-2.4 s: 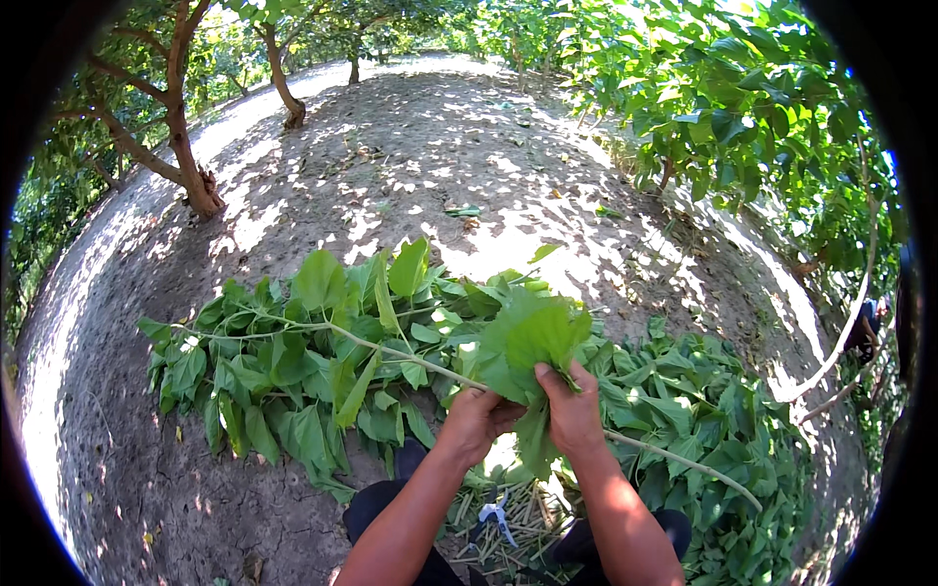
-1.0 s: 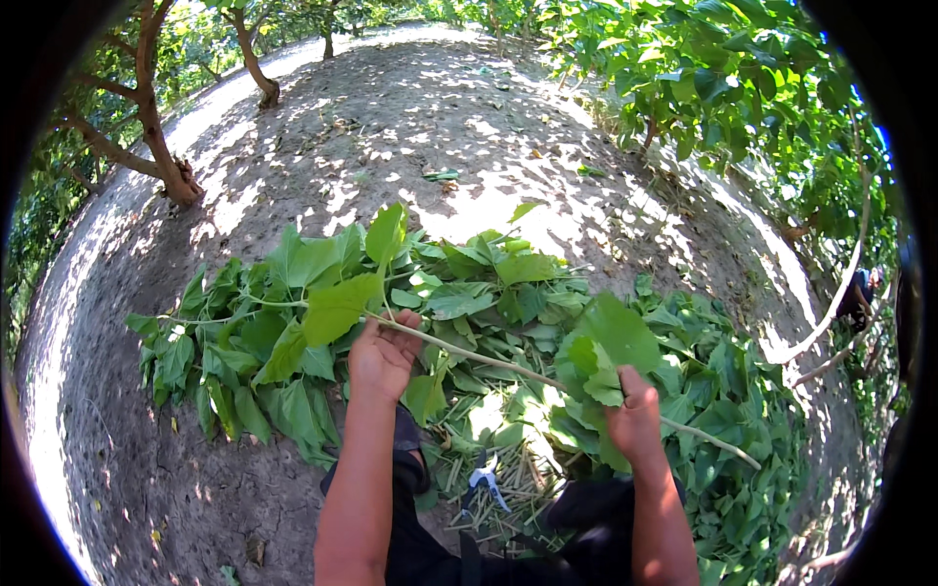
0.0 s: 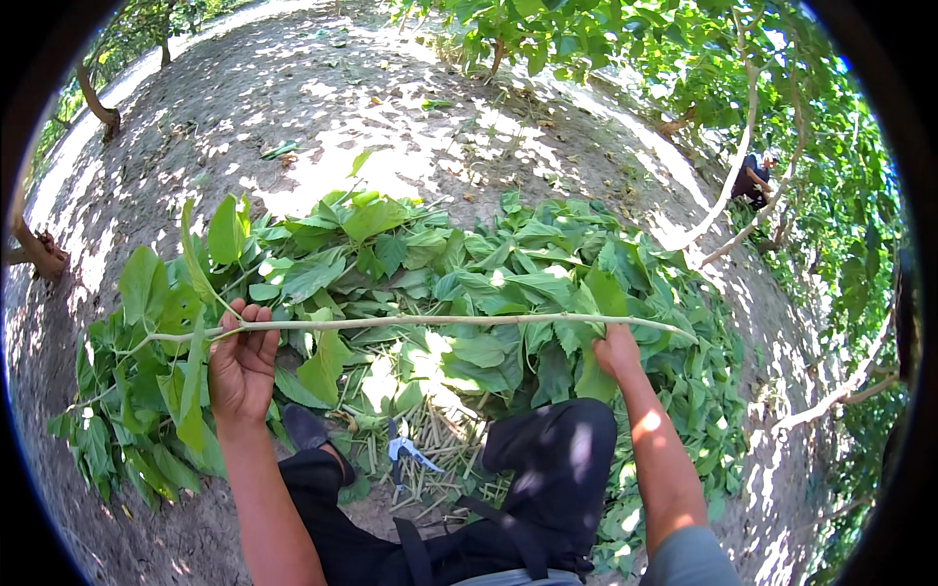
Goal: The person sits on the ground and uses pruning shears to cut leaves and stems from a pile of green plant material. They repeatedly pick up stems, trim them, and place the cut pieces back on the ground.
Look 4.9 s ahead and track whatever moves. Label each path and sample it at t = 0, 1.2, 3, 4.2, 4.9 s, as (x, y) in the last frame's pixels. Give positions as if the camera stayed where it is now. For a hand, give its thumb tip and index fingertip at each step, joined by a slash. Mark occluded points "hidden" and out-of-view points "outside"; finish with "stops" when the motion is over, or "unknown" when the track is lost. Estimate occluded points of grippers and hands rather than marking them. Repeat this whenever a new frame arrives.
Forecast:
long leafy branch: (374, 321) (308, 349) (318, 340) (267, 329) (345, 332)
bunch of broad green leaves: hidden (339, 276) (359, 251) (311, 327) (411, 253)
left hand: (227, 322)/(238, 304) (306, 337)/(314, 326) (280, 323)/(288, 317) (291, 325)/(303, 316) (291, 336)/(298, 307)
right hand: (598, 339)/(607, 325) (362, 336)/(360, 338) (364, 294)/(354, 287) (343, 358)/(349, 315) (424, 285)/(415, 273)

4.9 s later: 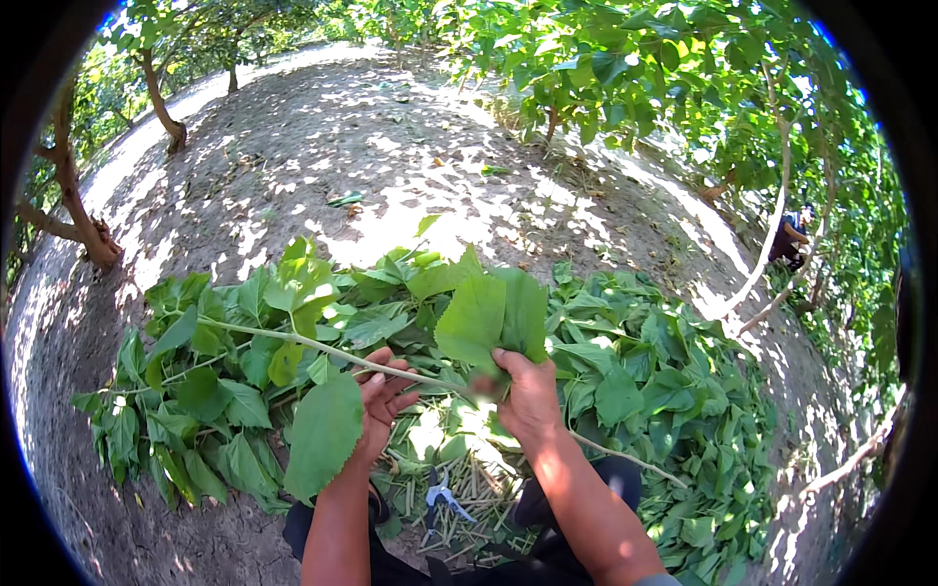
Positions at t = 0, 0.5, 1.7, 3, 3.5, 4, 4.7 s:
long leafy branch: (425, 379) (442, 393) (418, 383) (439, 395) (436, 395) (431, 399) (428, 397)
bunch of broad green leaves: (492, 319) (519, 329) hidden hidden hidden hidden hidden
large round green leaf: (325, 432) (340, 439) (420, 463) (561, 341) hidden hidden hidden
broad green leaf: hidden hidden (364, 304) (396, 315) (405, 313) (432, 326) (493, 335)
left hand: (376, 376)/(385, 352) (360, 366)/(374, 362) (444, 393)/(448, 394) (403, 375)/(420, 385) (407, 378)/(424, 382) (439, 391)/(453, 394) (443, 393)/(453, 396)
right hand: (501, 348)/(493, 336) (527, 360)/(518, 357) (454, 416)/(446, 389) (551, 380)/(552, 380) (594, 379)/(604, 368) (433, 378)/(440, 383) (467, 372)/(467, 381)

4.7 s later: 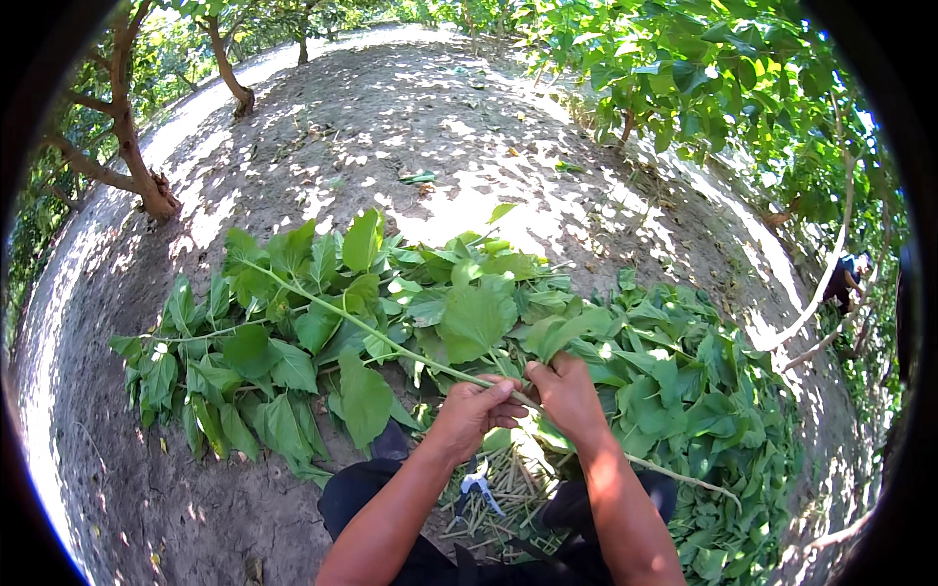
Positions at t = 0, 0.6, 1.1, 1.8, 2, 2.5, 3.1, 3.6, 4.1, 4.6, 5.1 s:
long leafy branch: (491, 385) (488, 385) (485, 380) (510, 382) (512, 381) (517, 386) (512, 384) (470, 366) (454, 377) (461, 395) (472, 390)
broad green leaf: (564, 331) (481, 328) (535, 316) (561, 319) (557, 320) (631, 326) hidden hidden hidden hidden hidden
handful of large green leaves: (363, 398) (371, 398) (382, 394) (380, 385) (381, 384) (379, 334) (478, 306) (524, 309) (538, 352) (540, 368) (564, 360)
left hand: (507, 383)/(517, 387) (520, 390)/(523, 405) (452, 354)/(460, 348) (443, 349)/(455, 342) (444, 349)/(454, 342) (432, 346)/(433, 342) (430, 344)/(446, 349) (468, 361)/(481, 364) (393, 340)/(406, 342) (395, 339)/(412, 347) (407, 339)/(420, 353)
right hand: (534, 365)/(532, 374) (510, 362)/(507, 374) (545, 360)/(536, 372) (562, 351)/(558, 360) (563, 350)/(558, 358) (647, 351)/(645, 363) (616, 361)/(606, 355) (465, 354)/(467, 352) (474, 376)/(481, 370) (484, 402)/(488, 397) (505, 391)/(510, 391)

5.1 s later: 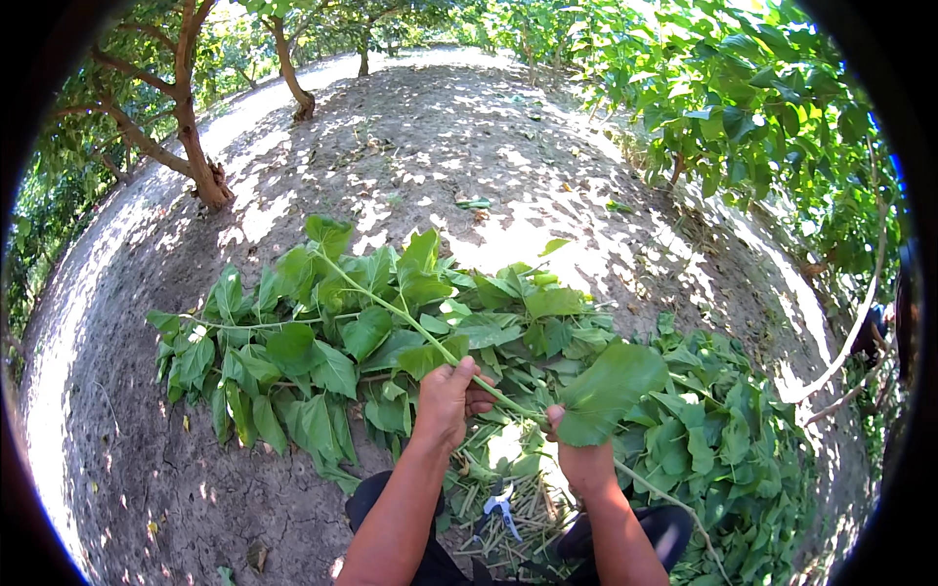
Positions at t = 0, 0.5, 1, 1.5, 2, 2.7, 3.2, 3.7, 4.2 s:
long leafy branch: (520, 410) (511, 409) (560, 416) (667, 418) (624, 446) (604, 445) (621, 451) (628, 457) (631, 457)
handful of large green leaves: (608, 391) (606, 395) (628, 410) (605, 411) (644, 380) (520, 348) (623, 384) (629, 389) (628, 391)
left hand: (466, 357)/(474, 371) (454, 352)/(464, 365) (459, 350)/(471, 364) (486, 360)/(496, 373) (546, 389)/(550, 389) (536, 403)/(539, 395) (548, 401)/(554, 400) (559, 408)/(563, 406) (563, 409)/(563, 407)
right hand: (551, 414)/(555, 415) (571, 431)/(571, 434) (600, 448)/(600, 431) (639, 438)/(656, 434) (620, 426)/(620, 420) (524, 409)/(528, 386) (578, 389)/(557, 402) (588, 394)/(571, 412) (579, 400)/(575, 414)

